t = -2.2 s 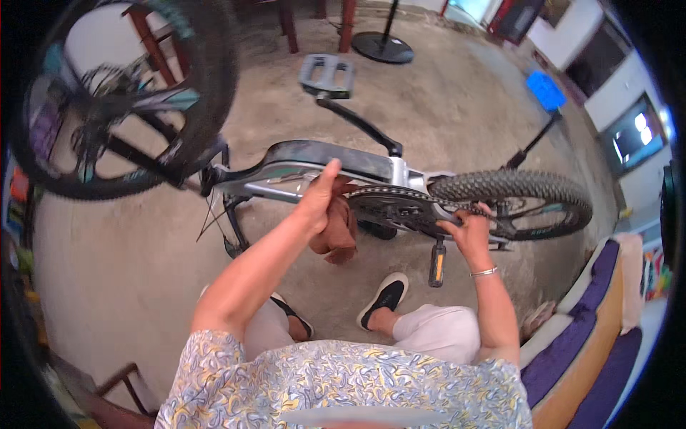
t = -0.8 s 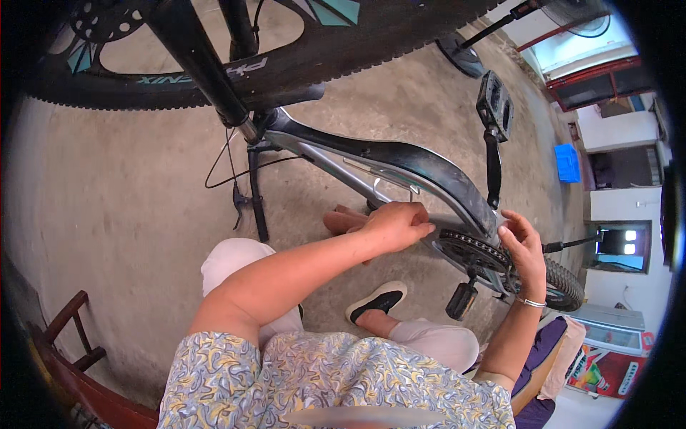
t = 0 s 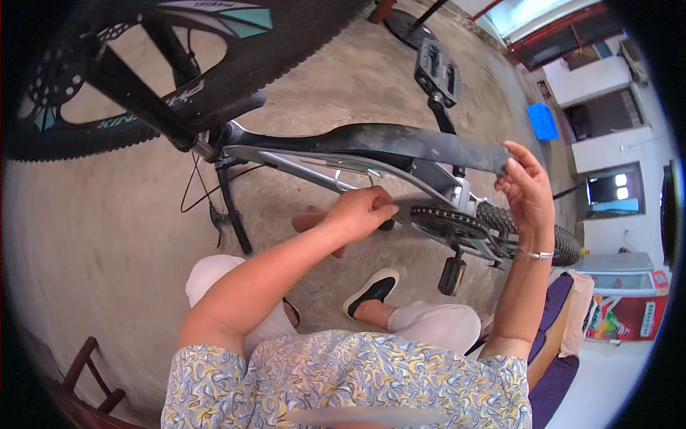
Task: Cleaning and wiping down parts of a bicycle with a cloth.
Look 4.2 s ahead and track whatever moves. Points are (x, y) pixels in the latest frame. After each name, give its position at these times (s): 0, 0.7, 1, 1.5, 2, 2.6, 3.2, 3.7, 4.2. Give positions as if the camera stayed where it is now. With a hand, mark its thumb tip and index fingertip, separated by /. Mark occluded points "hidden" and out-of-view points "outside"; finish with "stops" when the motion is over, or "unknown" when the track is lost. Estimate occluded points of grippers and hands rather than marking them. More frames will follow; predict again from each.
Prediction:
brown cloth: (316, 223) (339, 253) (356, 210) (359, 216) (362, 213) (352, 259) (350, 215) (332, 192) (334, 204)
black bicycle frame cover strip: (397, 140) (439, 143) (439, 138) (418, 161) (395, 172) (394, 171) (389, 174) (372, 162) (377, 165)
left hand: (395, 210)/(386, 203) (381, 218)/(375, 212) (380, 227)/(376, 218) (375, 239)/(376, 221) (387, 235)/(379, 224) (390, 234)/(381, 224) (352, 148)/(343, 138) (364, 164)/(346, 135) (360, 163)/(342, 134)
right hand: (509, 161)/(504, 144) (518, 142)/(497, 135) (510, 133)/(493, 122) (479, 167)/(469, 166) (454, 196)/(455, 192) (447, 192)/(451, 186) (446, 193)/(451, 184) (414, 191)/(413, 156) (410, 186)/(401, 166)

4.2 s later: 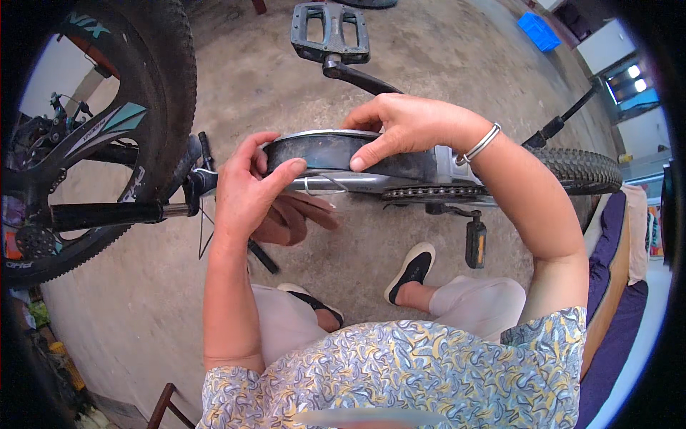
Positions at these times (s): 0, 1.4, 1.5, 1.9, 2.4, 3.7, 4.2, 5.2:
black bicycle frame cover strip: (334, 151) (353, 149) (351, 149) (351, 151) (357, 157) (364, 101) (373, 139) (369, 151)
left hand: (297, 164)/(274, 140) (290, 162)/(272, 139) (290, 163)/(273, 139) (291, 157)/(277, 139) (294, 146)/(282, 132) (296, 136)/(295, 124) (315, 157)/(297, 127) (324, 138)/(309, 130)
right hand: (356, 170)/(352, 145) (414, 149)/(424, 141) (409, 151)/(421, 140) (407, 153)/(420, 135) (414, 160)/(423, 144) (436, 73)/(412, 81) (447, 124)/(426, 122) (412, 144)/(407, 137)

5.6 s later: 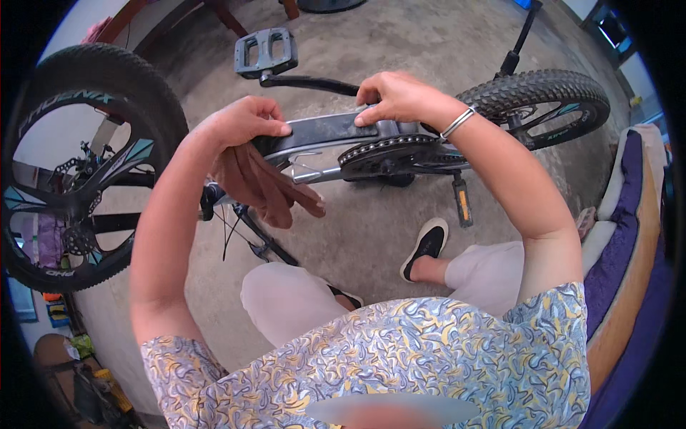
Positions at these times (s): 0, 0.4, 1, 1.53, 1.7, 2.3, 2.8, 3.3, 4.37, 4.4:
brown cloth: (263, 184) (256, 182) (255, 178) (257, 183) (258, 183) (271, 185) (283, 192) (372, 277) (294, 138) (298, 140)
black bicycle frame cover strip: (319, 131) (310, 148) (314, 151) (320, 148) (317, 148) (319, 141) (319, 135) (287, 136) stops
left hand: (289, 130)/(282, 129) (286, 141)/(274, 138) (292, 140)/(276, 139) (292, 143)/(274, 139) (293, 144)/(276, 138) (291, 145)/(285, 131) (300, 140)/(288, 125) (376, 217)/(371, 194) (160, 201)/(156, 205) (157, 199)/(154, 203)
right hand: (359, 120)/(366, 103) (363, 133)/(359, 114) (363, 130)/(361, 117) (368, 133)/(361, 116) (366, 133)/(358, 116) (368, 129)/(360, 117) (365, 129)/(364, 113) (376, 226)/(361, 192) (244, 176)/(243, 171) (247, 174)/(247, 168)

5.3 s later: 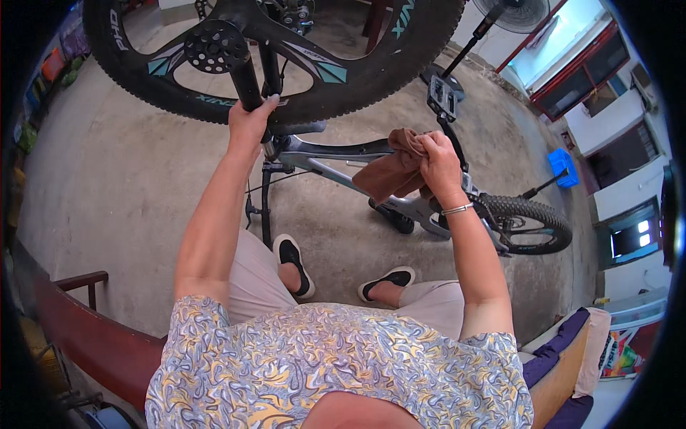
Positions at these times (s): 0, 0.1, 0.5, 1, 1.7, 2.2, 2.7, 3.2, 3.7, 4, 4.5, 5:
brown cloth: (394, 168) (395, 174) (413, 180) (404, 187) (402, 167) (404, 170) (343, 177) (339, 178) (340, 179) (344, 180) (342, 182) (450, 176)
red wooden bench: (96, 345) (96, 345) (96, 345) (96, 345) (96, 345) (96, 345) (96, 345) (134, 378) (126, 362) (112, 318) (82, 304) (94, 286)
left hand: (275, 97)/(269, 104) (274, 107)/(268, 113) (250, 140)/(244, 147) (243, 147)/(239, 151) (267, 205)/(263, 200) (309, 206)/(310, 196) (227, 385)/(221, 373) (228, 373)/(223, 380) (178, 322)/(177, 332) (148, 244)/(149, 258) (121, 228)/(116, 234) (324, 263)/(326, 247)
right hand: (424, 151)/(419, 140) (426, 154)/(422, 143) (441, 160)/(433, 151) (408, 161)/(400, 147) (344, 182)/(342, 177) (339, 179)/(332, 178) (288, 193)/(283, 186) (304, 191)/(299, 184) (304, 193)/(300, 183) (307, 195)/(301, 184) (303, 195)/(302, 186) (473, 170)/(473, 162)

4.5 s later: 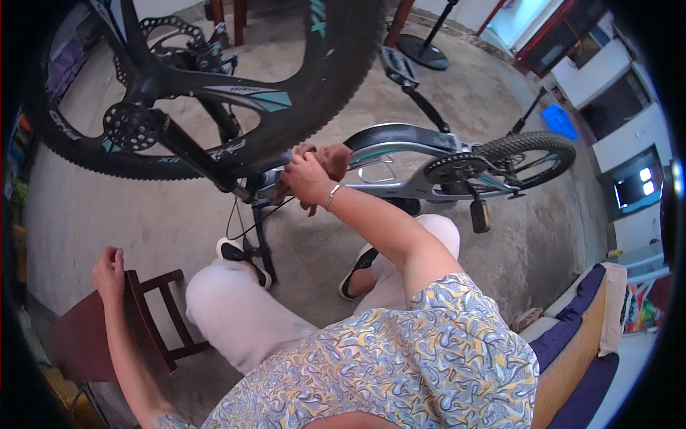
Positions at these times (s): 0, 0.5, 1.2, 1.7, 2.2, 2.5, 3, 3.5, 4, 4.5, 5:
brown cloth: (328, 163) (437, 135) (411, 166) (400, 157) (360, 206) (483, 221) (474, 209) (508, 162) (486, 162) (482, 166) (479, 164)
red wooden bench: (96, 332) (106, 312) stops
left hand: (117, 250)/(113, 258) (311, 249)/(310, 232) (305, 217)/(299, 195) (309, 221)/(299, 200) (318, 216)/(310, 200) (312, 225)/(308, 205) (424, 235)/(426, 218) (422, 265)/(428, 243) (416, 260)/(421, 241) stops
right hand: (290, 184)/(288, 175) (461, 124)/(459, 116) (424, 126)/(425, 115) (425, 133)/(427, 123) (376, 204)/(365, 188) (522, 190)/(525, 182) (489, 169)/(497, 162) (535, 150)/(537, 130) (490, 128)/(486, 126) (481, 127)/(478, 123) (463, 121)/(468, 118)

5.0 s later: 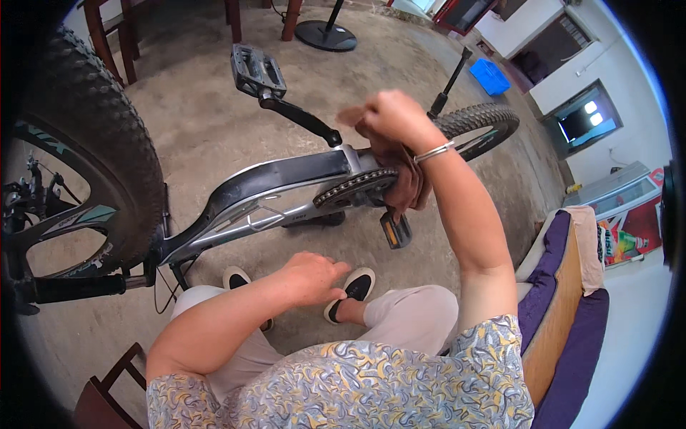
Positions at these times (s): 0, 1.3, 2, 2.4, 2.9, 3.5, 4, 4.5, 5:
brown cloth: (399, 166) (409, 213) (407, 224) (421, 193) (379, 217) (442, 184) (306, 197) (253, 249) (201, 275)
left hand: (342, 299)/(343, 270) (341, 269)/(343, 242) (341, 266)/(345, 239) (338, 276)/(344, 248) (346, 274)/(351, 246) (349, 268)/(349, 234) (324, 237)/(302, 204) (274, 271)/(254, 254) (224, 296)/(207, 281)
right hand: (368, 117)/(375, 110) (436, 173)/(435, 166) (434, 193)/(431, 191) (429, 176)/(435, 174) (395, 190)/(396, 180) (460, 169)/(441, 164) (340, 229)/(334, 195) (251, 236)/(240, 218) (185, 251)/(183, 230)

